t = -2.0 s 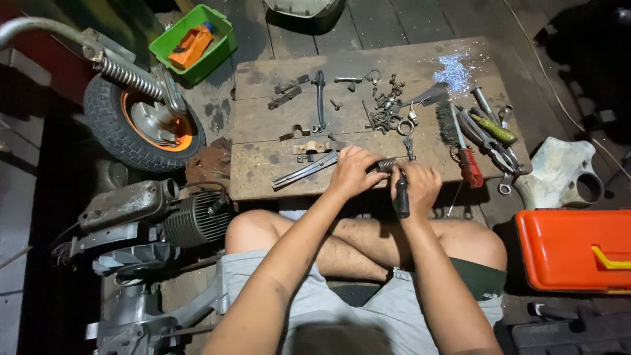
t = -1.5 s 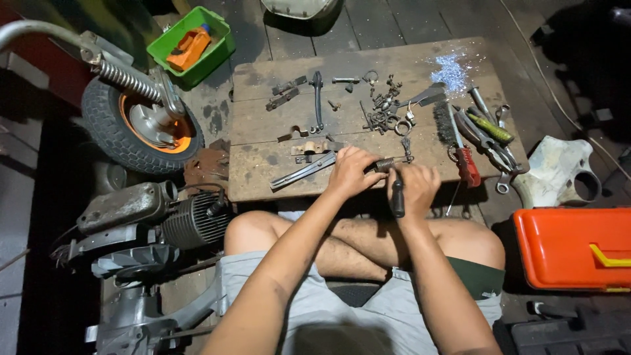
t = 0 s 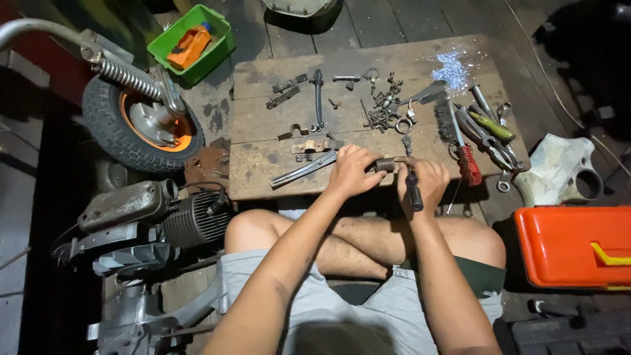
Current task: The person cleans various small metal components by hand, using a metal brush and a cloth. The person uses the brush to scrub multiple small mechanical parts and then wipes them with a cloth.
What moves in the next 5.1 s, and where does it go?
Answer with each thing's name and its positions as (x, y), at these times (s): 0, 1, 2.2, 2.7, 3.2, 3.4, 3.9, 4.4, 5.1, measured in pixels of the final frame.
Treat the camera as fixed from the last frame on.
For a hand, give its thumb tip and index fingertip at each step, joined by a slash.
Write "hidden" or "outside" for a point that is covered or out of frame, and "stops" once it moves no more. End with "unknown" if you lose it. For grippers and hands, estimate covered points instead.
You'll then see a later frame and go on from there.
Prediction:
black-handled screwdriver: (413, 189) (399, 195) (395, 195) (404, 192) (406, 194) (390, 200) (394, 199) (395, 199) (401, 195)
right hand: (401, 167)/(405, 163) (385, 171)/(387, 168) (385, 171)/(388, 168) (394, 167)/(398, 166) (393, 170)/(397, 168) (377, 176)/(382, 174) (379, 175)/(384, 174) (378, 175)/(382, 174) (389, 171)/(393, 171)

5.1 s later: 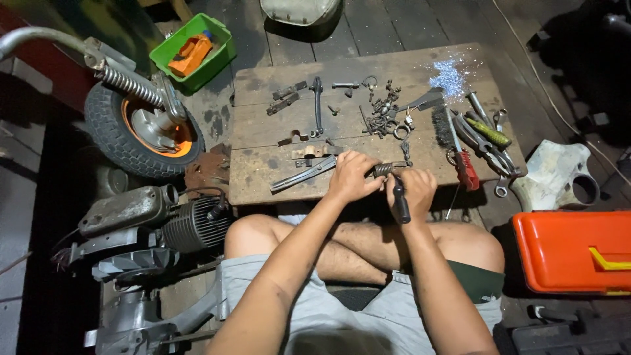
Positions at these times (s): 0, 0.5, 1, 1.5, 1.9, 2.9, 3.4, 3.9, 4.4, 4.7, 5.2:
black-handled screwdriver: (400, 200) (394, 202) (388, 205) (385, 205) (384, 200) (382, 203) (386, 204) (379, 207) (386, 203) (392, 210) (406, 201)
right hand: (389, 177)/(392, 176) (384, 178)/(387, 177) (378, 180)/(382, 180) (375, 181)/(379, 180) (381, 178)/(385, 177) (375, 179)/(379, 179) (377, 180)/(381, 180) (372, 181)/(375, 181) (382, 177)/(386, 177) (376, 177)/(379, 174) (389, 174)/(393, 168)

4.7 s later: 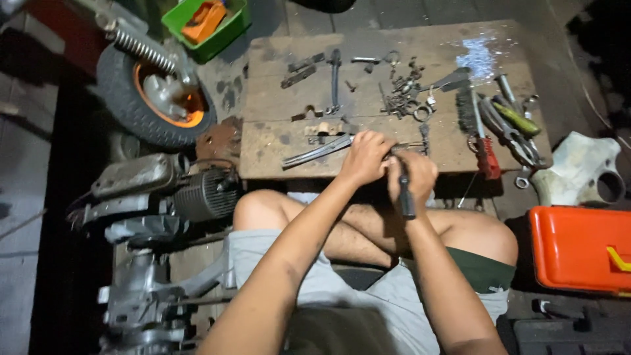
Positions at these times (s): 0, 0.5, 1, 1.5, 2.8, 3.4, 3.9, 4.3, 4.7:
black-handled screwdriver: (405, 194) (421, 186) (392, 162) (299, 83) (363, 148) (411, 145) (432, 150) (448, 139) (437, 111)
metal coil spring: (391, 151) (399, 143) (348, 131) (314, 124) hidden (334, 138) stops
dark flat metal bracket: (299, 76) (299, 76) (299, 76) (283, 66) (351, 131) (384, 126) (408, 121) (401, 132) (404, 130)
left hand: (390, 165)/(394, 144) (398, 153)/(391, 137) (351, 140)/(345, 120) (313, 131)/(307, 113) (361, 138)/(352, 127) (386, 133)/(381, 124) (395, 126)/(391, 119) (399, 140)/(394, 131) (397, 144)/(395, 132)
right hand: (392, 158)/(395, 156) (406, 157)/(410, 150) (377, 131)/(382, 128) (309, 80)/(293, 55) (374, 129)/(364, 122) (403, 125)/(398, 115) (422, 127)/(423, 124) (415, 126)/(415, 135) (419, 126)/(427, 139)

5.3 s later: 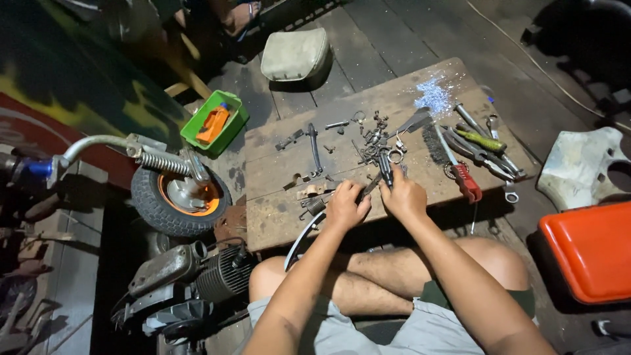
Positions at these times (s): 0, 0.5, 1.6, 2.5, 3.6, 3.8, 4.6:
long curved silver metal strip: (301, 238) (291, 250) (287, 206) stops
left hand: (368, 198)/(364, 188) (319, 228)/(312, 211) (369, 195)/(361, 181) (369, 191)/(370, 180) stops
right hand: (382, 187)/(393, 168) (375, 191)/(371, 182) (376, 189)/(385, 188) (380, 193)/(388, 185) (377, 195)/(384, 192) (378, 190)/(382, 188) (375, 189)/(380, 188)

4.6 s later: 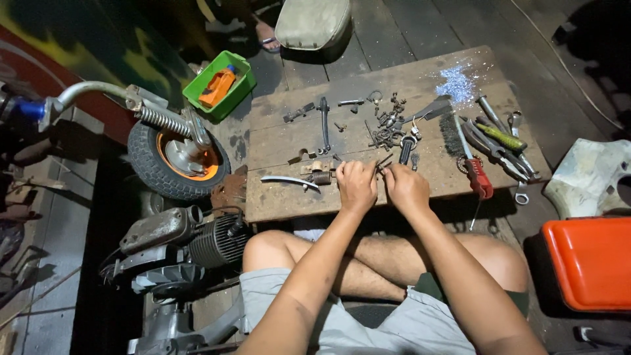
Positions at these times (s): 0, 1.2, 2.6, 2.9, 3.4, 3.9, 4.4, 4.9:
dark flat metal bracket: (382, 163) (368, 155) (385, 170) (383, 170) (389, 168) (386, 164) (387, 167) (382, 161)
left hand: (373, 172)/(375, 164) (364, 165)/(361, 158) (371, 170)/(374, 161) (368, 171)/(370, 166) (380, 177)/(382, 166) (378, 173)/(374, 166) stops
right hand: (383, 173)/(388, 172) (380, 179)/(382, 178) (383, 175)/(390, 153) (377, 177)/(382, 154) (390, 166)/(391, 158) (381, 172)/(393, 152) (395, 164)/(397, 155) (385, 170)/(391, 158)

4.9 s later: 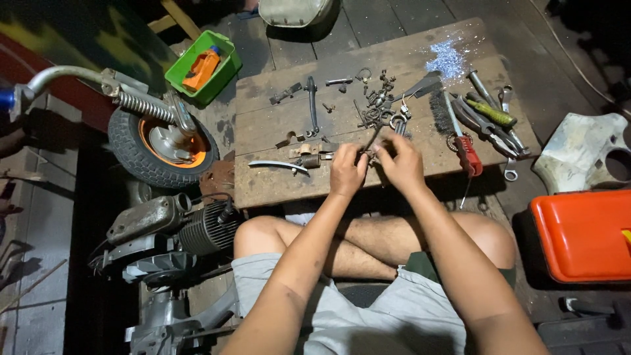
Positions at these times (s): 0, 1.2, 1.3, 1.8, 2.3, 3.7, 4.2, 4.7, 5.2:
dark flat metal bracket: (372, 141) (363, 140) (363, 140) (359, 138) (375, 142) (367, 140) (375, 139) (394, 132) (408, 128)
left hand: (365, 154)/(362, 148) (360, 155)/(351, 158) (360, 155)/(351, 158) (358, 153)/(353, 148) (368, 157)/(366, 151) (376, 164)/(374, 159) (374, 162)/(367, 164) (365, 159)/(358, 162) (368, 157)/(360, 163)
right hand: (375, 150)/(381, 138) (368, 159)/(369, 152) (370, 158)/(368, 154) (370, 164)/(372, 159) (369, 154)/(381, 140) (375, 148)/(373, 140) (382, 145)/(383, 138) (400, 135)/(398, 134) (416, 130)/(414, 131)

